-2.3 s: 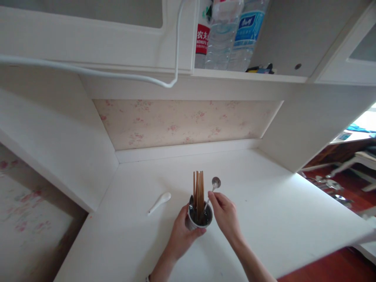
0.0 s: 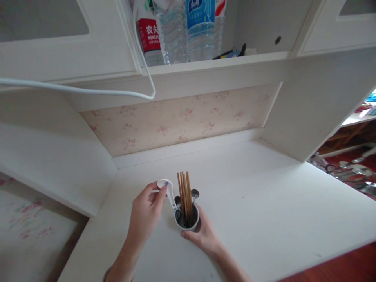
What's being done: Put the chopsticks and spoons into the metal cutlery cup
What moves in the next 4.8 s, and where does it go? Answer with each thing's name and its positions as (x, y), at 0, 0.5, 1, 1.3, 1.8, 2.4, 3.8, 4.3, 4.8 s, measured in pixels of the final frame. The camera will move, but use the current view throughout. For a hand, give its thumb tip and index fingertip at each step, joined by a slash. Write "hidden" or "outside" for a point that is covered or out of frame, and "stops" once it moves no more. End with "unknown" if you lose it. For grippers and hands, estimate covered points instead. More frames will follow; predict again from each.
perforated metal cutlery cup: (187, 219) (191, 221) (198, 212) (227, 178) (232, 172) (231, 172) (227, 173) stops
white ceramic soup spoon: (167, 190) (188, 216) (200, 206) (229, 173) (235, 167) (235, 166) (231, 167) stops
long metal spoon: (194, 197) (194, 197) (211, 192) (242, 165) (246, 160) (246, 160) stops
bunch of wooden chopsticks: (185, 196) (185, 196) (206, 182) (236, 156) (241, 151) (241, 151) stops
dark metal spoon: (177, 202) (177, 202) (194, 191) (225, 161) (231, 157) stops
left hand: (166, 188)/(165, 187) (184, 211)/(184, 206) (171, 212)/(169, 213) (171, 215)/(165, 226) (169, 216)/(161, 228) (168, 217)/(160, 230) (171, 219)/(164, 230) stops
right hand: (183, 234)/(188, 203) (182, 235)/(187, 205) (193, 219)/(199, 198) (221, 179)/(229, 171) (226, 172)/(236, 166) (225, 174)/(235, 167) (175, 222)/(183, 234) (174, 223)/(181, 236) (173, 223)/(180, 237)

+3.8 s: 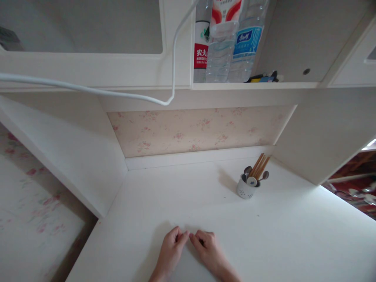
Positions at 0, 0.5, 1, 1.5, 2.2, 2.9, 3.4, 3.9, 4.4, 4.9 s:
perforated metal cutlery cup: (247, 188) (247, 188) (247, 188) (247, 188) (247, 188) (247, 188) (247, 188) (228, 212) (193, 258) (177, 271)
white ceramic soup spoon: (251, 182) (251, 182) (251, 182) (251, 182) (251, 182) (251, 182) (251, 182) (230, 203) (193, 238) (172, 243)
long metal spoon: (264, 176) (264, 176) (264, 176) (264, 176) (264, 176) (264, 176) (264, 176) (237, 192) (194, 217) hidden
bunch of wooden chopsticks: (259, 167) (259, 167) (259, 167) (259, 167) (259, 167) (259, 167) (259, 167) (231, 184) (182, 212) (158, 236)
dark metal spoon: (248, 171) (248, 171) (248, 171) (248, 171) (248, 171) (248, 171) (248, 171) (223, 192) (179, 229) hidden
left hand: (188, 231)/(180, 242) (188, 231)/(181, 243) (189, 231)/(181, 242) (188, 231)/(181, 242) (189, 231)/(181, 243) (189, 231)/(181, 243) (189, 231)/(180, 243) (181, 229)/(176, 242) (165, 218)/(168, 208) (160, 216)/(165, 210)
right hand: (190, 234)/(199, 249) (190, 235)/(197, 251) (190, 235)/(195, 251) (192, 234)/(201, 251) (193, 231)/(199, 250) (194, 232)/(197, 249) (249, 202)/(256, 198) unknown

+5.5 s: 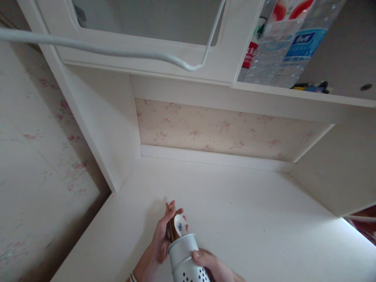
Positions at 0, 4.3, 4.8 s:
white ceramic soup spoon: (180, 226) (169, 180) (169, 180)
long metal spoon: hidden (158, 165) (174, 169)
bunch of wooden chopsticks: (171, 222) (154, 186) (160, 180)
left hand: (176, 208)/(173, 202) (160, 175)/(158, 173) (164, 174)/(164, 173)

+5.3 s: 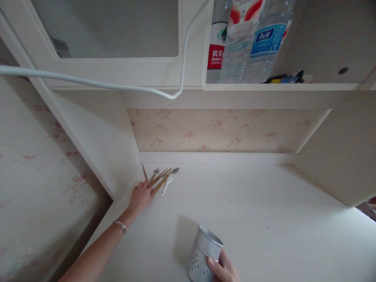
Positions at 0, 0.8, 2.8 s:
perforated metal cutlery cup: hidden (197, 232) (188, 165)
bunch of wooden chopsticks: (158, 181) (153, 180) (150, 183)
left hand: (154, 190)/(155, 190) (163, 191)/(161, 194) (149, 249)/(146, 239)

